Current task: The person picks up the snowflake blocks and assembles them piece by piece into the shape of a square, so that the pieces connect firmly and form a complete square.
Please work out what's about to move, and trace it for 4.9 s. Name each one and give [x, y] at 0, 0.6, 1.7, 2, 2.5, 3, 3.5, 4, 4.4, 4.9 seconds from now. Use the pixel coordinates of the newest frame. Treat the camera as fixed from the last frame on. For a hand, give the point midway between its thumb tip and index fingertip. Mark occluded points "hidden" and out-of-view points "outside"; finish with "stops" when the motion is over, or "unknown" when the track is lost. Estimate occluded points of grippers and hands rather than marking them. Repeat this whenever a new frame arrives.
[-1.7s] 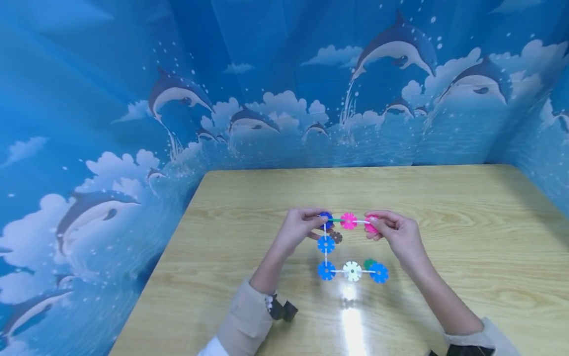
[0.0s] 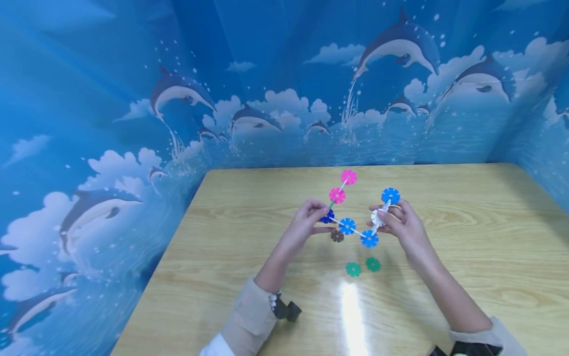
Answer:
multicolored snowflake block assembly: [348, 226] [345, 248] [335, 240] [335, 241] [337, 242] [339, 246] [342, 256] [344, 265] stops
green snowflake block: [373, 264] [373, 264] [373, 264] [373, 265] [375, 259] [387, 219] [371, 199] [354, 210] [349, 212] [345, 215]
left hand: [328, 208] [327, 204] [313, 196] [313, 196] [316, 197] [318, 198] [325, 205] [334, 212] stops
right hand: [382, 211] [368, 218] [370, 247] [370, 264] [373, 261] [384, 218] [370, 197] [353, 211] [346, 215] [343, 217]

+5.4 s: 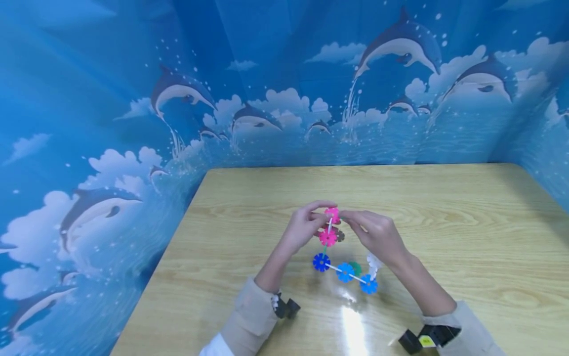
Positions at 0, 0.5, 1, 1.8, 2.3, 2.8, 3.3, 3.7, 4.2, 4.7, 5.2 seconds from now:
brown snowflake block: [340, 235] [340, 235] [340, 235] [340, 235] [340, 235] [342, 233] [365, 214] [377, 203] [355, 214] [352, 215] [351, 219]
right hand: [342, 220] [343, 221] [341, 218] [338, 231] [338, 234] [340, 233] [364, 212] [375, 197] [353, 209] [350, 211] [350, 214]

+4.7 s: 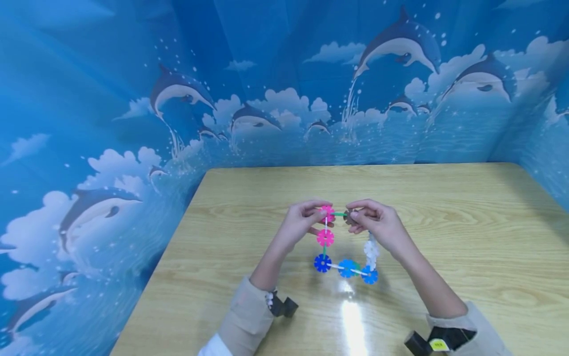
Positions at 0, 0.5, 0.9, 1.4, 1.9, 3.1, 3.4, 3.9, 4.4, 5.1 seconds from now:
multicolored snowflake block assembly: [348, 269] [345, 270] [341, 270] [340, 269] [335, 258] [337, 259] [337, 259] [337, 259] [342, 261] [343, 263]
green snowflake block: [339, 214] [337, 217] [336, 218] [335, 216] [325, 206] stops
brown snowflake block: [350, 216] [349, 219] [347, 220] [345, 218] [337, 206] [339, 207] stops
green snowflake block: [357, 269] [357, 269] [357, 269] [357, 269] [357, 269] [352, 268] [361, 248] [376, 215] [375, 204] [360, 207]
left hand: [329, 208] [329, 210] [328, 211] [327, 209] [316, 201] stops
right hand: [349, 211] [349, 214] [347, 218] [345, 214] [375, 198] [352, 266] [358, 259] [374, 217] [372, 205] [358, 209]

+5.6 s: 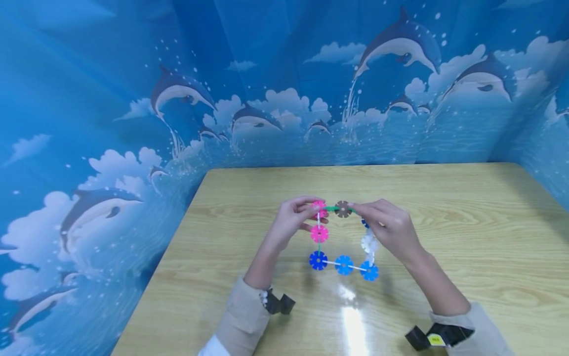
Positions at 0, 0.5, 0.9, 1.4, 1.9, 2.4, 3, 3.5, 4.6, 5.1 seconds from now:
multicolored snowflake block assembly: [344, 265] [342, 267] [344, 266] [342, 256] [345, 253] [348, 255] [342, 255] [340, 256] [347, 261] [351, 271]
green snowflake block: [331, 209] [331, 211] [331, 209] [325, 202] [325, 202] [328, 205] [326, 205] [326, 206] [333, 215] [337, 231]
brown snowflake block: [343, 209] [342, 212] [343, 210] [336, 201] [336, 200] [340, 205] [338, 205] [337, 206] [343, 216] [346, 232]
green snowflake block: [354, 207] [353, 204] [352, 202] [351, 200] [349, 199] [353, 204] [350, 205] [349, 206] [354, 216] [356, 231]
left hand: [321, 204] [322, 205] [322, 205] [315, 198] [314, 197] [319, 201] [317, 199] [317, 201] [326, 211] [328, 228]
right hand: [355, 210] [359, 213] [355, 209] [366, 195] [364, 198] [364, 198] [362, 198] [361, 201] [362, 210] [364, 225]

